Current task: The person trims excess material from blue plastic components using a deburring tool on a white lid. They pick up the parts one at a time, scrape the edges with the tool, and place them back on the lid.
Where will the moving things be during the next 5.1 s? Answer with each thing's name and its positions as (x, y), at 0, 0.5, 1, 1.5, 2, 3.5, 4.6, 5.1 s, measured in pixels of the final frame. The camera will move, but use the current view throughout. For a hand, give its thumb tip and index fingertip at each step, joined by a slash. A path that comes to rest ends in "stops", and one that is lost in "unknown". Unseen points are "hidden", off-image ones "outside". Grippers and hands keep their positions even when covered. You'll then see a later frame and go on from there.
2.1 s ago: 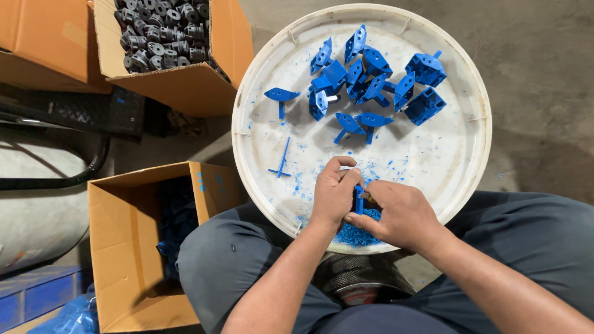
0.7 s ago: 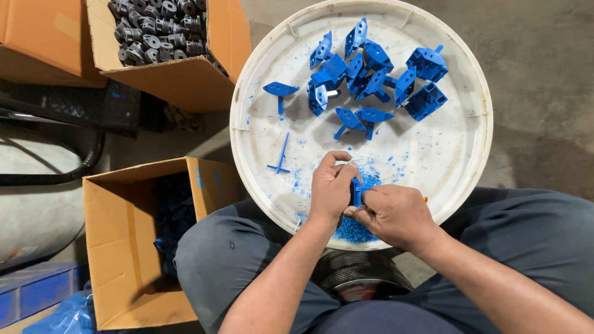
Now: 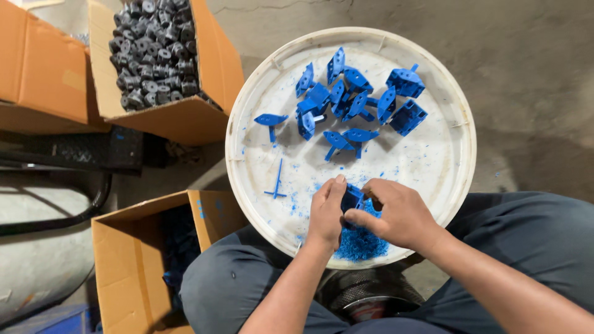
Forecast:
blue plastic component: (351, 200) (453, 133) (420, 188) (373, 188) (371, 200) (427, 212) (416, 228) (416, 231)
yellow-handled deburring tool: (367, 197) (475, 124) (437, 188) (387, 187) (389, 212) (450, 213) (435, 224) (436, 227)
left hand: (339, 180)/(348, 193) (441, 107)/(449, 123) (407, 164)/(413, 186) (359, 163)/(363, 187) (358, 179)/(359, 193) (421, 184)/(419, 202) (405, 187)/(404, 215) (407, 190)/(405, 217)
right hand: (347, 216)/(365, 199) (457, 150)/(475, 125) (416, 217)/(442, 194) (364, 216)/(392, 192) (368, 218)/(389, 224) (430, 240)/(452, 217) (438, 229)/(429, 220) (437, 232)/(431, 224)

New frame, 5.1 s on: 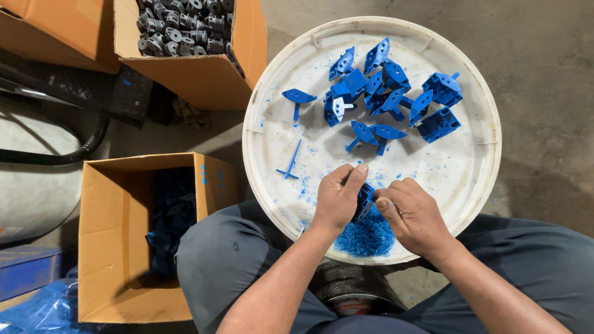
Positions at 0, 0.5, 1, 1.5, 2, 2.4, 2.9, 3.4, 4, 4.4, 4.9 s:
blue plastic component: (363, 201) (365, 204) (368, 209) (370, 213) (370, 210) (374, 214) (377, 221) (376, 223) stops
yellow-handled deburring tool: (377, 199) (379, 202) (382, 207) (384, 205) (390, 201) (393, 209) (393, 215) (392, 218) (388, 227) (388, 226) (385, 234)
left hand: (364, 167)/(358, 190) (367, 170)/(363, 191) (371, 174)/(369, 193) (373, 179)/(369, 201) (375, 180)/(369, 192) (377, 185)/(374, 199) (380, 188)/(376, 203) (381, 193)/(378, 207) (380, 195)/(375, 210) (376, 190)/(373, 206) (375, 191)/(371, 207)
right hand: (376, 201)/(376, 198) (378, 204)/(378, 201) (379, 210)/(381, 205) (384, 208)/(383, 203) (392, 200)/(388, 195) (367, 239)/(392, 208) (366, 252)/(391, 214) (365, 256)/(393, 222) (364, 250)/(395, 236) (363, 248)/(390, 231) (360, 249)/(391, 242)

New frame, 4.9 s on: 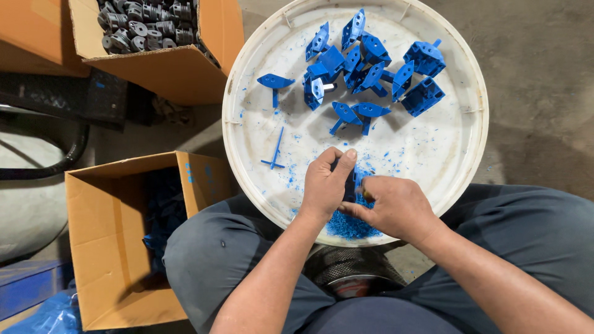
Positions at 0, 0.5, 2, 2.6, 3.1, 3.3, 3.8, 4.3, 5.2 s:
right hand: (343, 211)/(372, 201) (341, 212)/(370, 200) (341, 214)/(373, 203) (344, 203)/(367, 183) (345, 201)/(367, 184) (345, 202)/(367, 185) (345, 201)/(368, 186) (346, 209)/(375, 208) (350, 195)/(370, 204)

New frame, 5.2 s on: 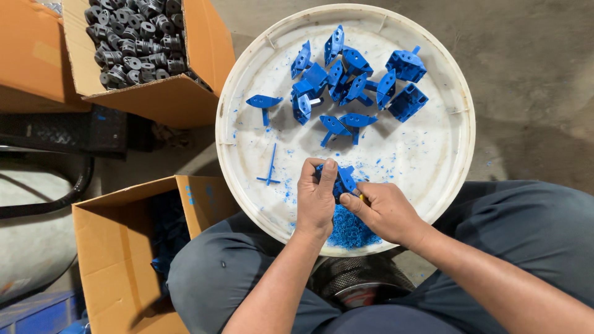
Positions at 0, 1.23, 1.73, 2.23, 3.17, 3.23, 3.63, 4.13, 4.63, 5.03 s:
blue plastic component: (342, 181) hidden hidden (382, 216) (372, 214) (371, 213) (372, 216) (370, 222) (372, 226) (374, 229)
yellow-handled deburring tool: (362, 198) hidden hidden hidden (393, 223) (393, 222) (393, 231) (396, 218) (391, 219) (391, 221)

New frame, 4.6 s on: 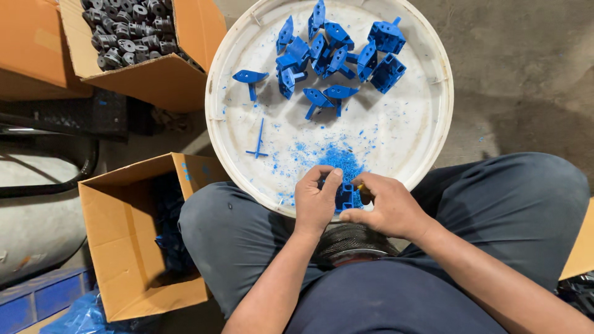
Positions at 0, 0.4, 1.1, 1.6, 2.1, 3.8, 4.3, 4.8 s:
blue plastic component: (343, 196) (346, 198) (347, 200) (347, 199) (348, 199) (358, 172) (355, 179) (349, 191)
yellow-handled deburring tool: (361, 187) (362, 190) (363, 193) (364, 195) (363, 202) hidden (375, 175) (368, 182)
left hand: (339, 172)/(339, 175) (342, 174)/(340, 178) (342, 175)/(339, 179) (343, 174)/(339, 178) (343, 174)/(339, 178) (348, 155)/(341, 162) (338, 160)/(349, 166) (335, 166)/(344, 176)
right hand: (344, 219)/(356, 192) (341, 227)/(359, 194) (340, 225)/(362, 196) (342, 220)/(364, 197) (341, 220)/(368, 206) unknown

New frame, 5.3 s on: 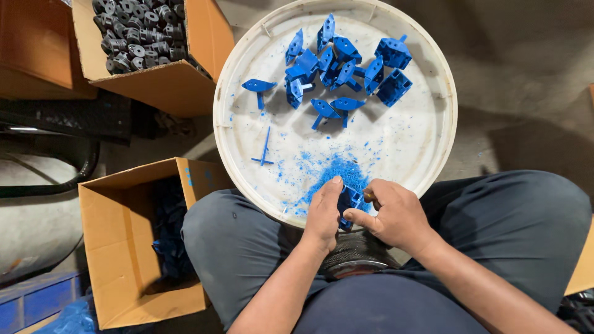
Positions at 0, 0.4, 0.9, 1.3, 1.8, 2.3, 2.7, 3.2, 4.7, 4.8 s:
yellow-handled deburring tool: (368, 197) (369, 199) (370, 201) (371, 201) (367, 205) (369, 196) (367, 202) (362, 209) (365, 201) (366, 199)
left hand: (337, 181)/(345, 190) (338, 181)/(347, 191) (340, 181)/(349, 193) (341, 180)/(351, 192) (343, 182)/(347, 200) (330, 181)/(336, 199) (338, 183)/(340, 200) (337, 183)/(337, 200) (336, 186)/(338, 187) (336, 182)/(341, 190)
right hand: (346, 215)/(369, 200) (347, 216)/(370, 202) (347, 217)/(372, 203) (349, 217)/(374, 204) (348, 219)/(372, 213) (350, 216)/(370, 201) (348, 215)/(369, 205) (346, 213)/(366, 216) (343, 217)/(364, 206) (345, 220)/(363, 202)

